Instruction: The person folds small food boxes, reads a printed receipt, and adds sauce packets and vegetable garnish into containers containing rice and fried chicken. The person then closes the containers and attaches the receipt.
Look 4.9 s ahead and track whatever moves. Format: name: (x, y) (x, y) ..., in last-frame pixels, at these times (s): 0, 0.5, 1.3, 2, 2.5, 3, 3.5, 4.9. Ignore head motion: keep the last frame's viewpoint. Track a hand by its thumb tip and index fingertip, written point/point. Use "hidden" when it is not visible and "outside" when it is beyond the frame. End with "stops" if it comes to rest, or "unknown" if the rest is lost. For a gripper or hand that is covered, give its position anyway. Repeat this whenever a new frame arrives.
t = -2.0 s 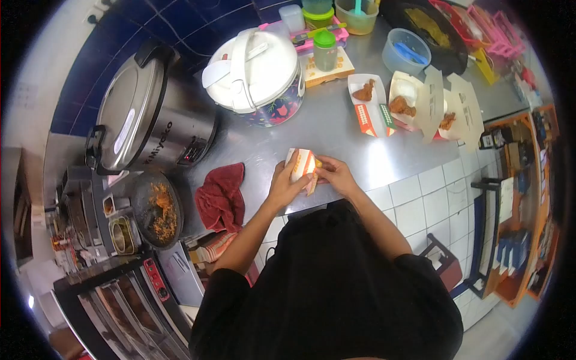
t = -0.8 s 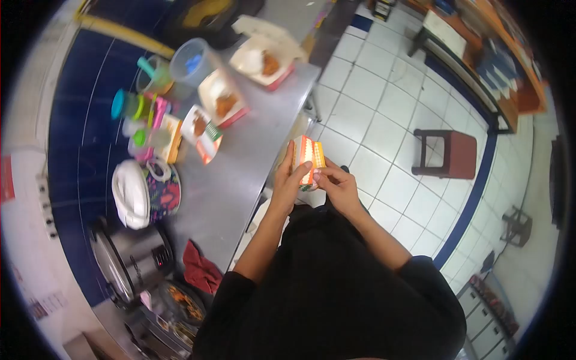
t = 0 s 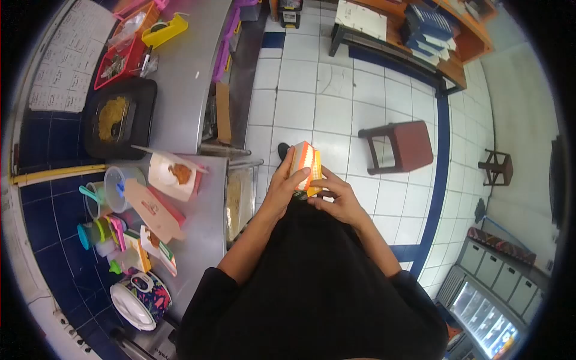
small white and orange food box: (306, 167) (259, 75) (224, 13) outside outside outside outside outside
red meal box with rice and fried chicken: (157, 209) (157, 209) (157, 209) (157, 209) (157, 209) (157, 209) (157, 209) (177, 99)
red meal box with rice and fried chicken: (175, 175) (175, 175) (175, 175) (175, 175) (175, 175) (175, 175) (166, 169) (189, 51)
left hand: (307, 168)/(295, 149) (252, 63)/(248, 67) (195, 11)/(213, 14) (181, 17)/(188, 19) outside (172, 22)/(169, 30) (160, 137)/(164, 148) (154, 125)/(160, 129)
right hand: (314, 199)/(308, 183) (265, 95)/(261, 81) outside/(216, 1) outside outside outside (250, 23)/(261, 33) (200, 31)/(200, 30)

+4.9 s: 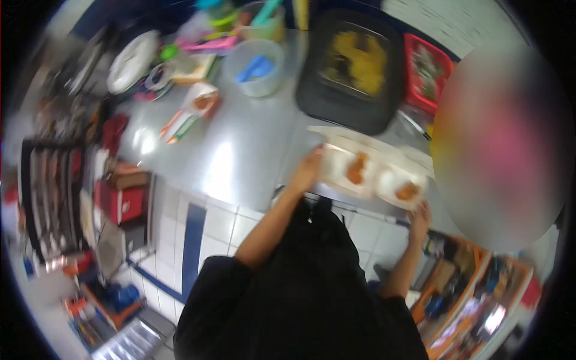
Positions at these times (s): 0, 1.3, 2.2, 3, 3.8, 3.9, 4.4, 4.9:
small white and orange food box: (193, 112) (230, 138) (243, 153) (457, 236) (456, 242) (460, 240) (462, 229) (480, 225)
red meal box with rice and fried chicken: (348, 169) (364, 169) (364, 169) (364, 169) (364, 169) (360, 167) (340, 155) (340, 155)
red meal box with rice and fried chicken: (401, 186) (417, 187) (417, 187) (417, 187) (417, 187) (413, 183) (396, 166) (396, 166)
left hand: (319, 152)/(318, 146) (224, 126)/(206, 114) (242, 164)/(242, 136) (456, 247)/(458, 218) (446, 214)/(442, 203) (437, 196)/(431, 182) (456, 164)/(453, 167) (481, 228)/(476, 232)
right hand: (418, 205)/(422, 199) (233, 123)/(243, 104) (256, 164)/(262, 149) (439, 252)/(448, 244) (460, 242)/(460, 230) (464, 242)/(463, 229) (468, 234)/(465, 226) (477, 227)/(472, 222)

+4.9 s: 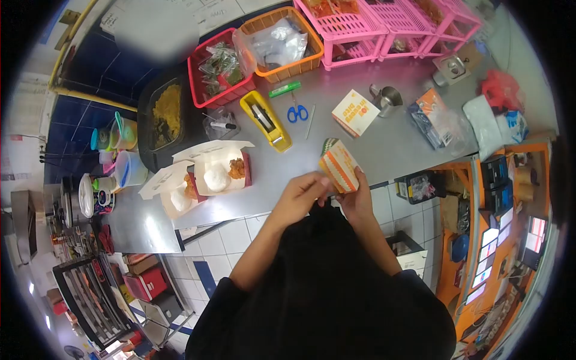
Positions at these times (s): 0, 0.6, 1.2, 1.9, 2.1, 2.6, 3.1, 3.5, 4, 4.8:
small white and orange food box: (339, 166) (334, 190) (322, 131) stops
printed paper receipt: hidden hidden hidden hidden hidden hidden (99, 348) (99, 348) (99, 348) (125, 304)
left hand: (325, 176)/(325, 185) (294, 180)/(287, 169) (270, 230)/(271, 230) (181, 308)/(184, 312) (193, 328)/(201, 328) (198, 343)/(207, 338) (164, 333)/(168, 333) (156, 331)/(160, 331) (148, 325)/(152, 324) (142, 297)/(151, 300)
right hand: (359, 167)/(347, 165) (354, 187)/(341, 187) (321, 185)/(338, 165) (114, 296)/(118, 296) (110, 266)/(104, 261) (108, 233)/(108, 229) (94, 280)/(94, 277) (102, 348)/(100, 345) (99, 349)/(99, 347) (127, 307)/(132, 309)

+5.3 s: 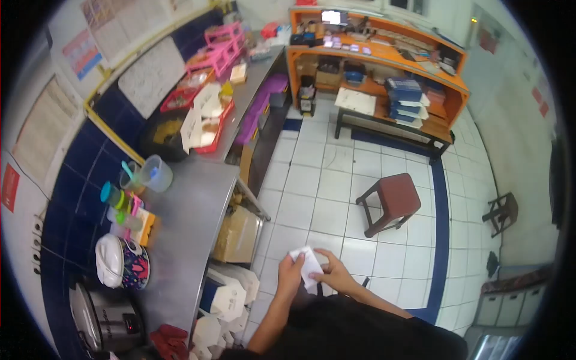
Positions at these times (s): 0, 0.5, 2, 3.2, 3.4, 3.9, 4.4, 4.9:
printed paper receipt: (307, 265) (277, 139) (241, 39) (237, 36) (238, 36) (238, 37) (236, 44) (238, 70)
left hand: (302, 255)/(304, 251) (269, 130)/(268, 125) (229, 35)/(236, 36) (234, 34)/(228, 36) (236, 35)/(229, 36) (236, 35)/(230, 37) (237, 44)/(227, 46) (241, 67)/(238, 69)
right hand: (310, 280)/(312, 254) (282, 149)/(283, 140) (255, 45)/(249, 43) (249, 37)/(240, 40) (249, 37)/(239, 40) (250, 37)/(240, 39) (247, 41)/(238, 44) (206, 52)/(206, 52)

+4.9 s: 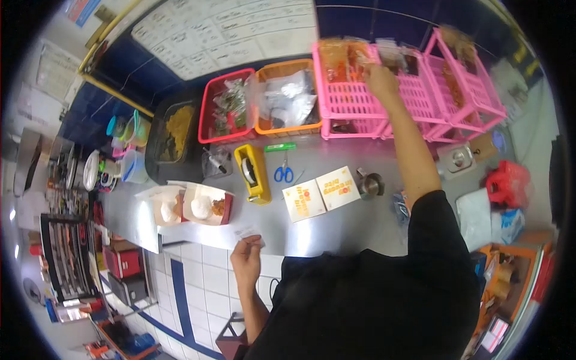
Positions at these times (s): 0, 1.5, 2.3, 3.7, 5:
small white and orange food box: (303, 201) (255, 229) (264, 230) stops
printed paper receipt: (249, 237) (259, 225) (251, 225) (262, 236) (256, 209)
left hand: (257, 243)/(256, 235) (264, 253)/(257, 213) (246, 228)/(240, 212) (254, 236)/(254, 229) (254, 216)/(243, 205)
right hand: (363, 72)/(368, 71) (256, 254)/(251, 209) (267, 232)/(266, 198) (248, 203)/(258, 174) (243, 196)/(255, 162)

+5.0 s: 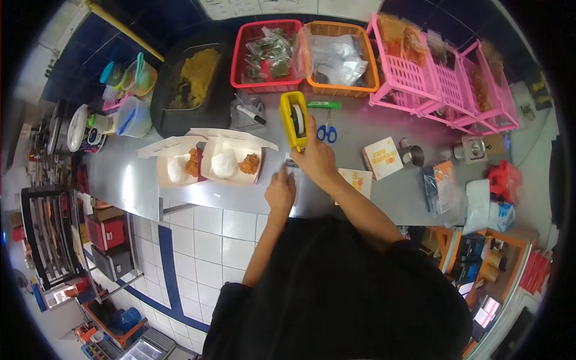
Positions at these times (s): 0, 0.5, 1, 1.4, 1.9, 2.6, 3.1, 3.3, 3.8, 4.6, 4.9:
small white and orange food box: (383, 157) (377, 158) (376, 138) (359, 164) (376, 142) stops
small white and orange food box: (356, 184) (356, 184) (356, 184) (356, 184) (349, 182) (349, 182) (347, 191) (334, 168) (343, 173) (346, 217) (342, 218)
left hand: (293, 176)/(281, 163) (304, 188)/(293, 180) (354, 174)/(344, 151) (352, 182)/(341, 146) (326, 187)/(327, 188) (332, 178)/(334, 161) (328, 178)/(340, 169) (317, 165)/(317, 160) (332, 171)/(333, 157) (349, 247)/(356, 200) (347, 245)/(352, 201)
right hand: (295, 150)/(315, 114) (370, 156)/(384, 134) (380, 117)/(371, 120) (371, 196)/(371, 139) (342, 198)/(358, 167) (353, 191)/(354, 159) (357, 203)/(343, 180) (355, 178)/(359, 159) (356, 186)/(360, 174) (353, 223)/(360, 219) (351, 230)/(355, 223)

